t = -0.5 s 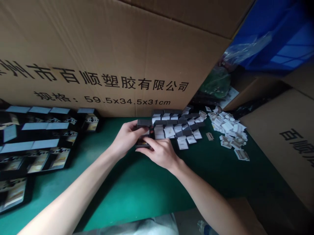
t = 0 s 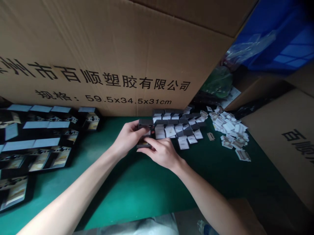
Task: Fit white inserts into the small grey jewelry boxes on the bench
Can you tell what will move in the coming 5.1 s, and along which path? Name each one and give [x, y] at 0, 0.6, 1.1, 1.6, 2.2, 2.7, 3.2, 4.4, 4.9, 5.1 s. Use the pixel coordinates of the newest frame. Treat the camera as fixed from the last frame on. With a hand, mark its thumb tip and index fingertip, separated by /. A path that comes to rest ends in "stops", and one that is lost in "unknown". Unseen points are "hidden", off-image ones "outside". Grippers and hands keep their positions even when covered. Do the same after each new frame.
small grey jewelry box: [145, 134] [144, 134] [144, 133] [144, 131] [133, 125] [136, 127] [138, 130] [142, 137] [139, 133] [139, 133]
white insert card: [170, 132] [170, 132] [170, 132] [170, 132] [170, 132] [169, 131] [167, 130] [153, 131] [157, 131] [159, 129]
left hand: [151, 128]/[152, 126] [152, 128]/[152, 125] [150, 128]/[152, 124] [151, 124]/[152, 121] [127, 107]/[137, 114] [132, 109]/[142, 117] [136, 111]/[144, 119] [144, 116]/[150, 125] [136, 112]/[147, 121] [136, 111]/[147, 121]
right hand: [138, 149]/[140, 142] [138, 149]/[141, 141] [138, 148]/[142, 141] [139, 146]/[141, 139] [158, 133]/[158, 137] [165, 128]/[167, 132] [169, 132]/[167, 129] [158, 135]/[152, 127] [159, 133]/[153, 121] [159, 132]/[160, 128]

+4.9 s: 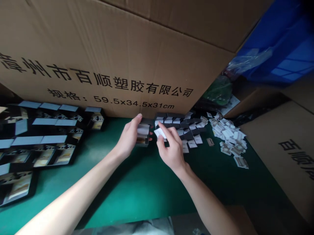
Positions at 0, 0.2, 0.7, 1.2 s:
small grey jewelry box: [143, 134] [143, 135] [145, 133] [148, 141]
white insert card: [160, 133] [163, 131] [162, 131] [152, 136]
left hand: [142, 114]/[151, 124] [141, 113]/[150, 123] [142, 113]/[152, 124] [152, 121]/[156, 132]
right hand: [162, 136]/[157, 124] [162, 135]/[163, 131] [164, 134]/[164, 131] [157, 140]/[154, 139]

